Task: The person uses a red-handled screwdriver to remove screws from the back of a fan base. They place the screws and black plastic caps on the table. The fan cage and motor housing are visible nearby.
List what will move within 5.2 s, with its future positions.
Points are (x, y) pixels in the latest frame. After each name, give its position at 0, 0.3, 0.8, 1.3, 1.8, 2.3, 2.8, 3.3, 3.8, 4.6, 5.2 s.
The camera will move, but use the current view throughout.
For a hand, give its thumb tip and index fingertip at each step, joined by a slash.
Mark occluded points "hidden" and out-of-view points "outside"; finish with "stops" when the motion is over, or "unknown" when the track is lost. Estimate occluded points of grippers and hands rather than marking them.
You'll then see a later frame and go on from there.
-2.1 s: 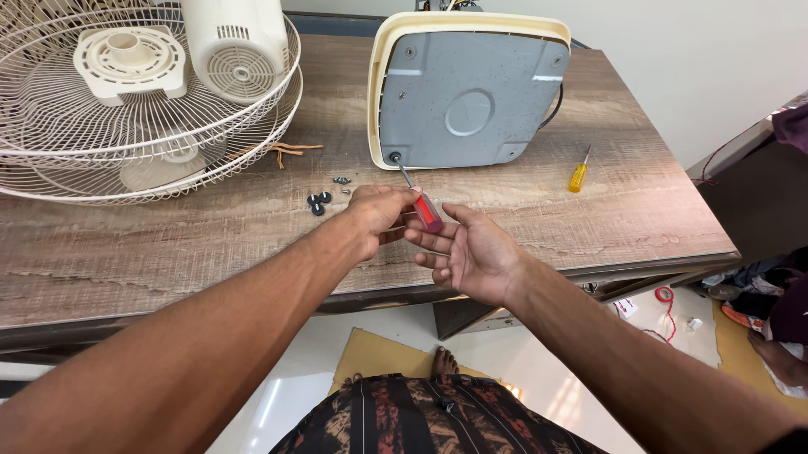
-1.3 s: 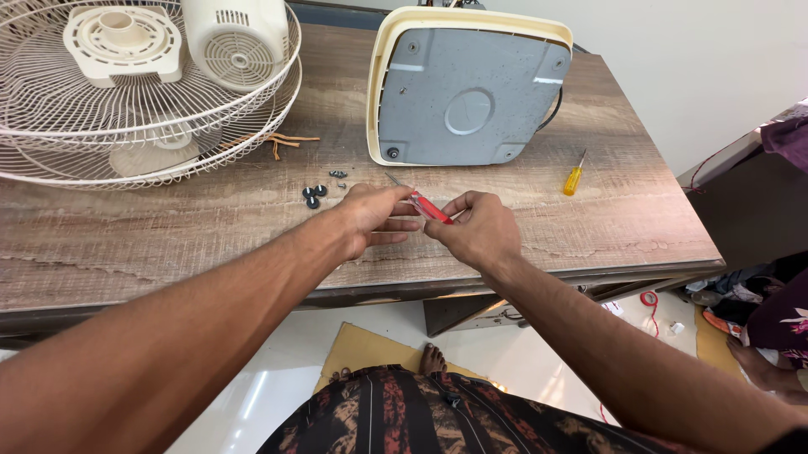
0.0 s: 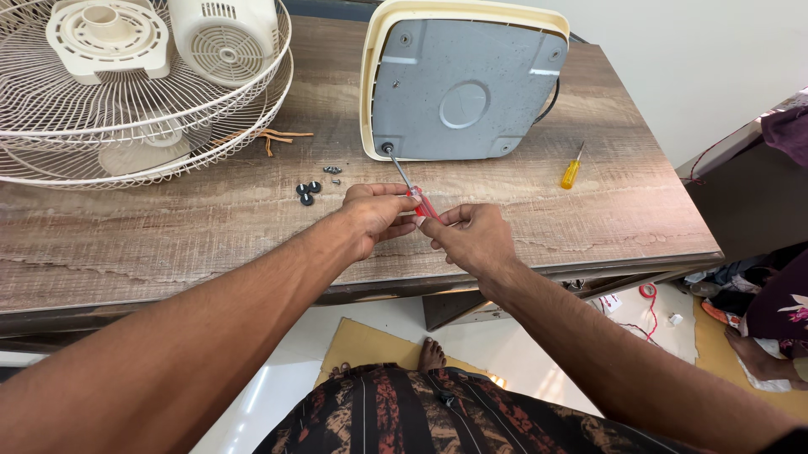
left hand: (415, 202)/(413, 196) (413, 202)/(411, 195) (414, 202)/(413, 194) (415, 200)/(410, 192) (404, 203)/(407, 187) (415, 186)/(419, 190) (407, 192)/(416, 193) (421, 192)/(422, 194) (412, 189)/(418, 192) (411, 186)/(418, 190) (415, 178)/(422, 183)
right hand: (423, 227)/(439, 234) (423, 227)/(439, 234) (423, 226)/(438, 233) (422, 224)/(437, 233) (423, 220)/(422, 228) (436, 231)/(429, 199) (429, 210)/(419, 221) (439, 228)/(428, 205) (439, 209)/(411, 223) (439, 192)/(418, 211) (437, 216)/(435, 189)

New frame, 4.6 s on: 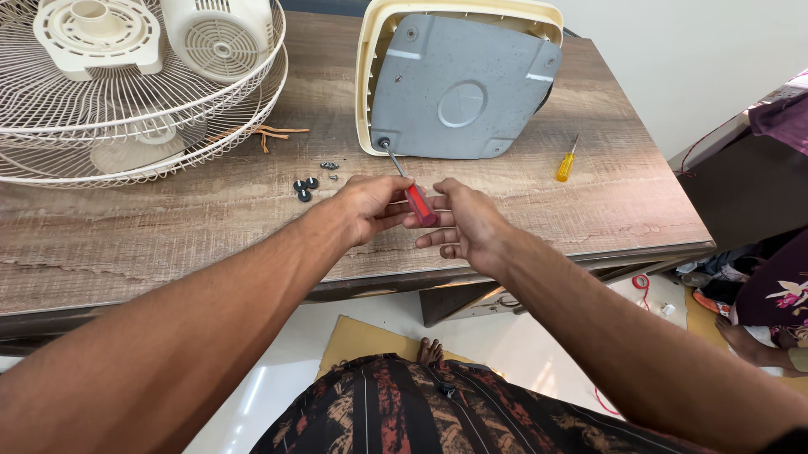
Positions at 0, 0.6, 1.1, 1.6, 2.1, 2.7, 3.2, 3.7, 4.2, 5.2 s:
red-handled screwdriver: (415, 197) (425, 190) (432, 187) (462, 179) (487, 182) stops
black plastic cap with screw: (384, 143) (384, 143) (384, 143) (384, 143) (384, 143) (384, 143) (384, 143) (384, 143) (387, 159) (388, 156)
grey metal fan base plate: (462, 88) (462, 88) (462, 88) (462, 88) (462, 88) (462, 88) (462, 88) (469, 110) stops
left hand: (408, 182)/(414, 186) (411, 173)/(418, 179) (418, 177)/(419, 178) (414, 175)/(417, 183) (433, 189)/(435, 196) (436, 190)/(436, 199) (392, 152)/(357, 162) (400, 119)/(369, 80) (397, 119)/(373, 89) (395, 119)/(371, 91)
right hand: (436, 187)/(415, 207) (434, 212)/(432, 185) (451, 212)/(433, 195) (475, 204)/(480, 182) (497, 201)/(490, 186) (493, 201)/(485, 187) (463, 170)/(458, 168) (401, 167)/(399, 180) (396, 165)/(381, 176) (391, 174)/(396, 168)

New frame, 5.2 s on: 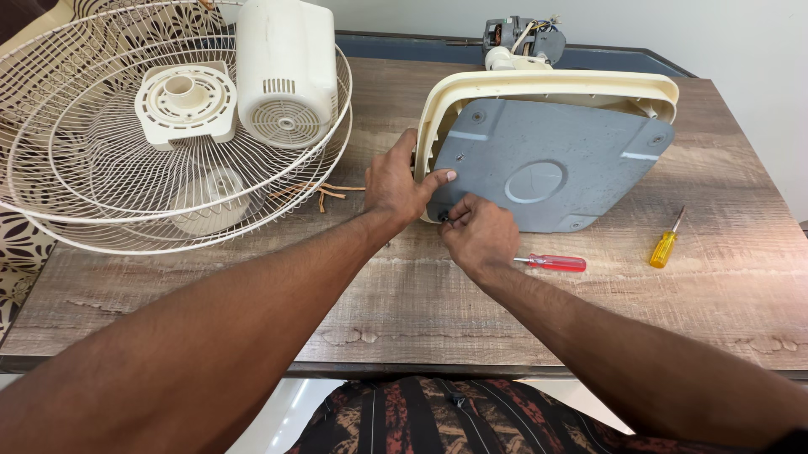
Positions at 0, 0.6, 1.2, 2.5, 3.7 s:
black plastic cap with screw: (444, 216) (474, 213) (471, 215) (459, 216) (419, 229)
left hand: (454, 178)/(429, 146) (457, 178)/(427, 144) (447, 214)/(438, 207) (455, 226)/(454, 205) (419, 237)/(414, 234)
right hand: (447, 230)/(452, 224) (472, 222)/(482, 220) (468, 225)/(473, 219) (465, 216)/(458, 220) (428, 234)/(431, 233)

